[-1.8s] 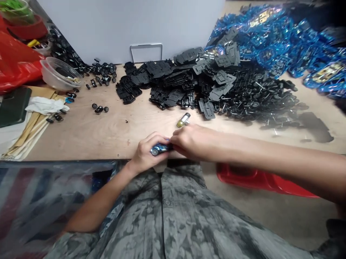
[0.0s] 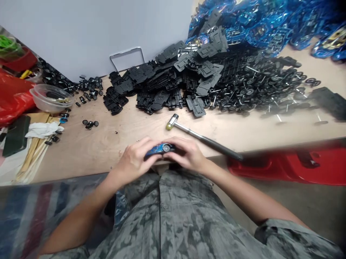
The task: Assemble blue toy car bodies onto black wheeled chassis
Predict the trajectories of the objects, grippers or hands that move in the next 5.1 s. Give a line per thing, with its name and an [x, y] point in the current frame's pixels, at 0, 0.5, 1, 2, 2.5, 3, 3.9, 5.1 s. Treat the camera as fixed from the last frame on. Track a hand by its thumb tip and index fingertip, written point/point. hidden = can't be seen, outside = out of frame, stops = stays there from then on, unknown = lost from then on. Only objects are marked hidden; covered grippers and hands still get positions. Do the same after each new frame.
blue toy car body: [157, 150] [159, 154] [152, 155] [137, 155] [140, 154] [129, 149] [115, 142] [115, 142]
black toy car chassis: [161, 154] [162, 160] [161, 162] [143, 148] [141, 144] [156, 134] [116, 153] [138, 162]
metal axle with black wheels: hidden hidden hidden hidden hidden [137, 143] [140, 120] [139, 154]
left hand: [158, 155]/[162, 143] [160, 160]/[166, 150] [167, 156]/[166, 142] [130, 136]/[150, 132] [131, 136]/[150, 133] unknown
right hand: [165, 154]/[161, 143] [173, 156]/[168, 153] [167, 151]/[164, 132] [158, 171]/[145, 158] [159, 163]/[145, 160] [170, 140]/[174, 138] [145, 130]/[144, 132] [147, 164]/[144, 160]

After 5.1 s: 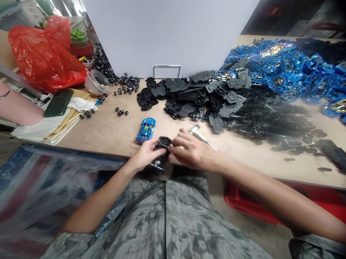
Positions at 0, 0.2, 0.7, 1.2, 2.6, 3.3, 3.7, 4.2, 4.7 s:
blue toy car body: [146, 130] [146, 130] [146, 130] [145, 129] [162, 149] [162, 146] [167, 139] [171, 135] [167, 139]
black toy car chassis: [161, 153] [160, 154] [156, 157] [126, 152] [156, 152] [157, 150] [162, 146] stops
left hand: [170, 151]/[168, 144] [170, 151]/[168, 145] [162, 144]/[162, 144] [117, 141]/[131, 138] [154, 133]/[167, 132] [155, 132]/[167, 130] [154, 132]/[166, 129] stops
right hand: [172, 156]/[168, 152] [174, 156]/[167, 151] [172, 153]/[164, 145] [147, 145]/[147, 142] [176, 168]/[168, 166] [175, 164]/[165, 163] [183, 157]/[172, 156] [188, 153]/[175, 152] [185, 155]/[172, 154]

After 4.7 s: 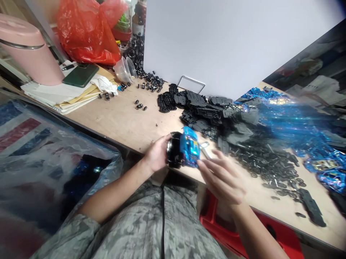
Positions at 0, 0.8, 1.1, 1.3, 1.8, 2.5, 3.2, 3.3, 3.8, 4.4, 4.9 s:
blue toy car body: [190, 147] [178, 150] [179, 149] [178, 149] [178, 150] [180, 154] [181, 156] [182, 156] [184, 156] [191, 158] [185, 156]
black toy car chassis: [175, 150] [170, 152] [171, 151] [171, 151] hidden hidden hidden hidden hidden [192, 152] [184, 152]
left hand: [171, 135]/[183, 137] [172, 134]/[186, 137] [172, 133]/[185, 136] [172, 134]/[186, 136] [174, 133]/[186, 138] [191, 153]/[190, 148] [191, 155]/[192, 154] [191, 155]/[193, 154] [194, 157]/[195, 155] [192, 171]/[193, 162] [185, 162]/[187, 155]
right hand: [200, 167]/[196, 163] [188, 171]/[180, 167] [189, 169]/[183, 165] [188, 170]/[181, 166] [186, 170]/[178, 164] [189, 175]/[180, 170] [190, 180]/[179, 175] [190, 178]/[181, 173] [191, 178]/[182, 174] [197, 163]/[197, 145] [190, 162]/[189, 154]

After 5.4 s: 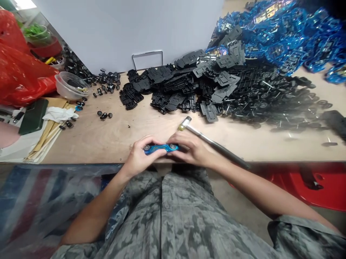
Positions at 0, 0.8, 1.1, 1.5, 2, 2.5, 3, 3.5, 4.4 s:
blue toy car body: [162, 150] [161, 150] [158, 156] [162, 146] [165, 150] stops
black toy car chassis: [162, 145] [161, 146] [158, 149] [164, 150] [165, 154] stops
left hand: [166, 151]/[163, 147] [161, 151]/[156, 149] [158, 148]/[159, 140] [165, 151]/[164, 143] [166, 154]/[167, 147] [167, 154]/[168, 146] [167, 154]/[167, 147] stops
right hand: [169, 154]/[166, 146] [168, 153]/[166, 148] [171, 158]/[165, 155] [175, 159]/[171, 146] [173, 152]/[169, 147] [175, 156]/[167, 153] [173, 151]/[167, 144] [174, 150]/[168, 142] [171, 154]/[166, 145]

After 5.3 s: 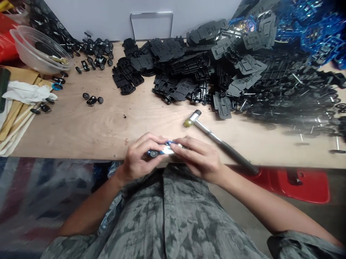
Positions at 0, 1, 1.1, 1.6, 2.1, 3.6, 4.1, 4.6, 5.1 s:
blue toy car body: [165, 150] [175, 167] [177, 172] [179, 176] [175, 179] [172, 173] [170, 168] [165, 151] [163, 148]
black toy car chassis: [164, 154] [171, 158] [173, 162] [177, 166] hidden hidden [170, 161] [167, 157] [164, 153]
left hand: [166, 156]/[167, 150] [170, 169]/[171, 151] [172, 171]/[175, 155] [171, 176]/[178, 162] [172, 181]/[182, 164] [172, 176]/[179, 161] [170, 173]/[170, 156] [165, 159]/[172, 145] [163, 155]/[166, 140]
right hand: [182, 156]/[170, 148] [190, 194]/[186, 161] [195, 195]/[186, 170] [189, 193]/[188, 178] [189, 197]/[186, 189] [187, 186]/[182, 179] [186, 180]/[181, 172] [183, 159]/[182, 147] [178, 155]/[176, 146]

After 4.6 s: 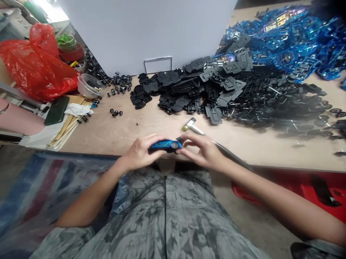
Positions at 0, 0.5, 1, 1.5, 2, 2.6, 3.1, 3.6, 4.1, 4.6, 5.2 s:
blue toy car body: [165, 145] [164, 145] [161, 146] [158, 146] [161, 145] [161, 145] [164, 144] hidden hidden hidden hidden
black toy car chassis: [166, 150] [164, 149] [160, 150] [156, 150] [159, 149] [158, 148] [163, 149] [164, 146] stops
small mallet with yellow tip and black grip: [216, 144] [216, 144] [216, 144] [216, 144] [216, 144] [216, 144] [216, 144] [216, 144] [218, 150] [207, 160] [213, 156]
left hand: [165, 152]/[170, 141] [164, 150]/[167, 139] [164, 150]/[162, 141] [161, 150]/[161, 142] [162, 150]/[160, 145] stops
right hand: [178, 150]/[178, 142] [175, 149]/[173, 143] [168, 148]/[165, 146] [160, 148]/[165, 145] [169, 152]/[160, 146] [168, 149]/[161, 142] [168, 148]/[165, 140] [176, 155]/[181, 138] [221, 160]/[219, 156] [211, 177]/[207, 160] [216, 175]/[216, 154]

